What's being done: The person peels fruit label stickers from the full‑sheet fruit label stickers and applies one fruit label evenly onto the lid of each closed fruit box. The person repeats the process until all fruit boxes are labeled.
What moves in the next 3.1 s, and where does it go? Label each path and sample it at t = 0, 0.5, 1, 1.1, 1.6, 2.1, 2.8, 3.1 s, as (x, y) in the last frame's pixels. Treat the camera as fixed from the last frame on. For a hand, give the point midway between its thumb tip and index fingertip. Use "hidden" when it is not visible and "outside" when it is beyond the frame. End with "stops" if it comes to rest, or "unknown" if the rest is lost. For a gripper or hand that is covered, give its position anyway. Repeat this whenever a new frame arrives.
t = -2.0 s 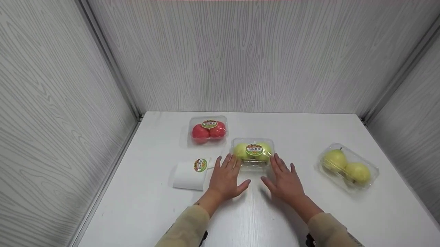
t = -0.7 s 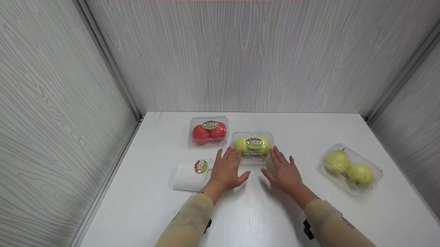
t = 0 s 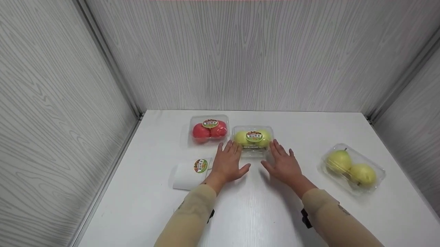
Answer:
labeled clear box of yellow fruit: (252, 140) (252, 136) (251, 132) (250, 131) (249, 129) stops
left hand: (242, 151) (241, 146) (241, 142) (241, 142) (240, 139) stops

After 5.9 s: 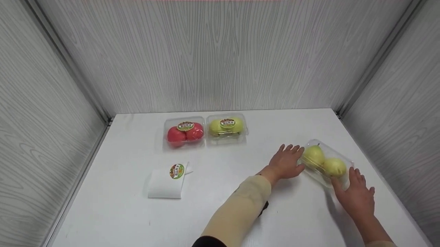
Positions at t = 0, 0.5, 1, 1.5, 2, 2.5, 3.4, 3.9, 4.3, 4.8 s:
unlabeled clear box of pears: (324, 163) (324, 164) (317, 163) (300, 161) (285, 161) (268, 159) (249, 161) (240, 162) (237, 163) (236, 164)
left hand: (300, 152) (300, 155) (292, 157) (276, 158) (262, 161) (246, 162) (228, 168) (221, 171) (217, 173) (217, 170)
right hand: (339, 170) (337, 171) (329, 169) (313, 167) (299, 165) (283, 163) (263, 162) (256, 161) (252, 162) (252, 161)

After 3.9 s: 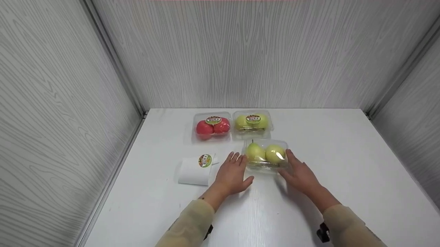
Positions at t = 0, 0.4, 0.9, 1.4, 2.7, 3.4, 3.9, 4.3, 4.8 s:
left hand: (247, 162) (243, 164) (242, 162) (245, 159) (245, 158) (244, 156) (217, 146) (194, 147) (192, 153)
right hand: (281, 155) (277, 156) (276, 155) (276, 155) (275, 153) (276, 151) (258, 156) (222, 168) (200, 185)

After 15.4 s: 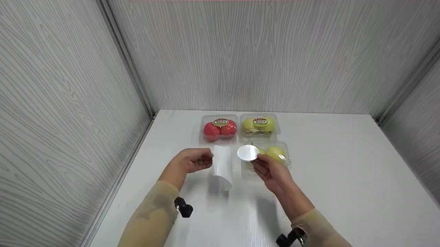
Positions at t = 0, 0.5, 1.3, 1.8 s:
white sticker backing sheet: (223, 166) (209, 169) (202, 175) (205, 176)
oval fruit label sticker: (248, 152) (253, 152) (257, 152) (262, 150)
left hand: (210, 153) (198, 159) (193, 152) (214, 134)
right hand: (254, 152) (259, 152) (263, 152) (269, 151)

